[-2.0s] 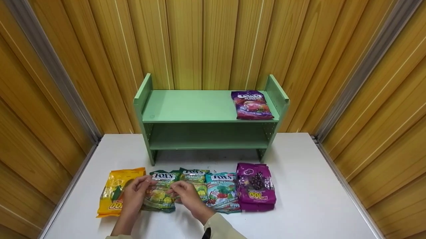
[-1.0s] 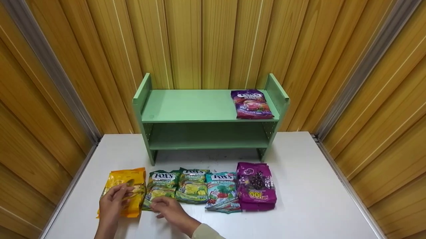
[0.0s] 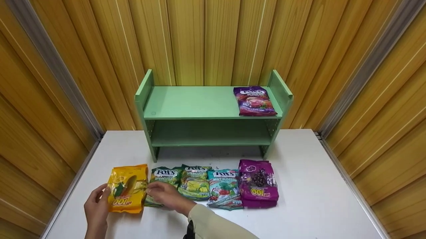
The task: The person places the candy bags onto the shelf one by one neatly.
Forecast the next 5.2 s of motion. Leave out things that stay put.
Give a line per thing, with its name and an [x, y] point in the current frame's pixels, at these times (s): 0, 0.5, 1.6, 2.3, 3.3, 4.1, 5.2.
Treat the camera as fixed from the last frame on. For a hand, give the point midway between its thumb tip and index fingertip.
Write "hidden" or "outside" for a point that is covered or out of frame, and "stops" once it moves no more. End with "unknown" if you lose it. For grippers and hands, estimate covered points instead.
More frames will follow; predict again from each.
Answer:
yellow mango candy bag: [127, 189] [127, 189] [126, 189] [126, 189] [129, 187] [128, 184] [139, 179]
left hand: [109, 187] [103, 191] [109, 196] [112, 196] [110, 193] [108, 188] [118, 179]
right hand: [150, 191] [144, 195] [140, 201] [135, 202] [136, 202] [140, 199] [153, 184]

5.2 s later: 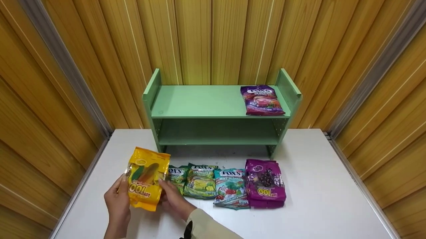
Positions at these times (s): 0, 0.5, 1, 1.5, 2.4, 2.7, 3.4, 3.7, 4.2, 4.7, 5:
yellow mango candy bag: [146, 177] [155, 175] [163, 172] [169, 169] [178, 167] [181, 165] [189, 158] [193, 154] [198, 149] [203, 142] [206, 137]
left hand: [126, 177] [135, 174] [143, 174] [150, 170] [162, 168] [164, 166] [172, 160] [176, 157] [181, 153] [186, 146] [189, 141]
right hand: [160, 182] [167, 176] [179, 174] [185, 170] [195, 165] [198, 163] [206, 156] [210, 152] [215, 148] [220, 141] [223, 136]

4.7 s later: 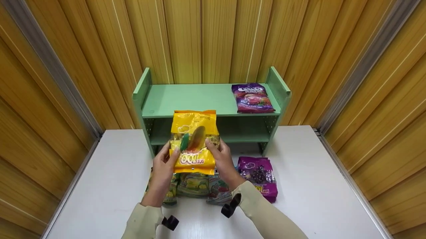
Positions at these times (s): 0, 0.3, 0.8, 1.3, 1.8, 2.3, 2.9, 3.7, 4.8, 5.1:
yellow mango candy bag: [194, 141] [197, 136] [200, 131] [204, 126] [206, 121] [207, 117] [209, 111] [211, 106] [212, 100] [212, 99]
left hand: [178, 145] [181, 140] [184, 135] [187, 131] [193, 131] [194, 130] [196, 124] [201, 118] [202, 111] [203, 109]
right hand: [212, 139] [214, 134] [217, 130] [220, 126] [226, 122] [233, 120] [233, 120] [233, 116] [232, 110] [233, 109]

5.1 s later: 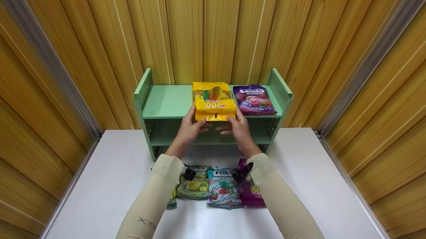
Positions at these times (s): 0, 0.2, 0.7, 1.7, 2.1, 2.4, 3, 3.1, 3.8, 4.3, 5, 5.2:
left hand: [205, 111] [205, 110] [206, 108] [204, 105] [204, 105] [204, 104] [202, 103] [202, 103] [202, 108] [204, 113] [204, 124] [206, 126]
right hand: [234, 111] [235, 110] [235, 108] [234, 105] [234, 105] [234, 105] [235, 104] [236, 104] [243, 109] [245, 113] [252, 129] [255, 129]

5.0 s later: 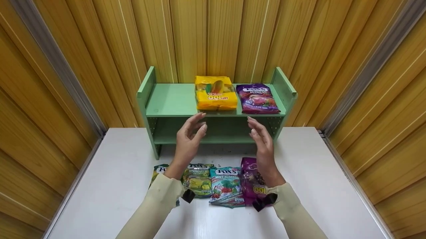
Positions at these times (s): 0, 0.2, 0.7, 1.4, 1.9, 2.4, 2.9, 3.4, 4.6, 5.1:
left hand: [207, 123] [209, 124] [218, 131] [230, 144] [235, 151] [238, 157] [237, 161] [242, 169] [247, 176] [249, 178]
right hand: [255, 127] [259, 128] [268, 134] [278, 148] [282, 154] [283, 162] [283, 169] [282, 174] [280, 178] [279, 179]

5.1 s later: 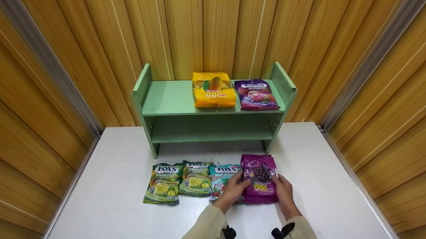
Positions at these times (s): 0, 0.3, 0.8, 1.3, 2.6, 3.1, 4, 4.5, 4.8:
magenta blackcurrant candy bag: [260, 179] [259, 178] [261, 178] [263, 172] [251, 167] [249, 165] [241, 159] [235, 156] [230, 154]
left hand: [249, 175] [252, 176] [254, 178] [252, 172] [239, 166] [237, 165] [228, 161] [222, 158] [217, 158]
right hand: [279, 176] [278, 176] [282, 176] [284, 172] [275, 166] [270, 167] [261, 160] [256, 156] [252, 154]

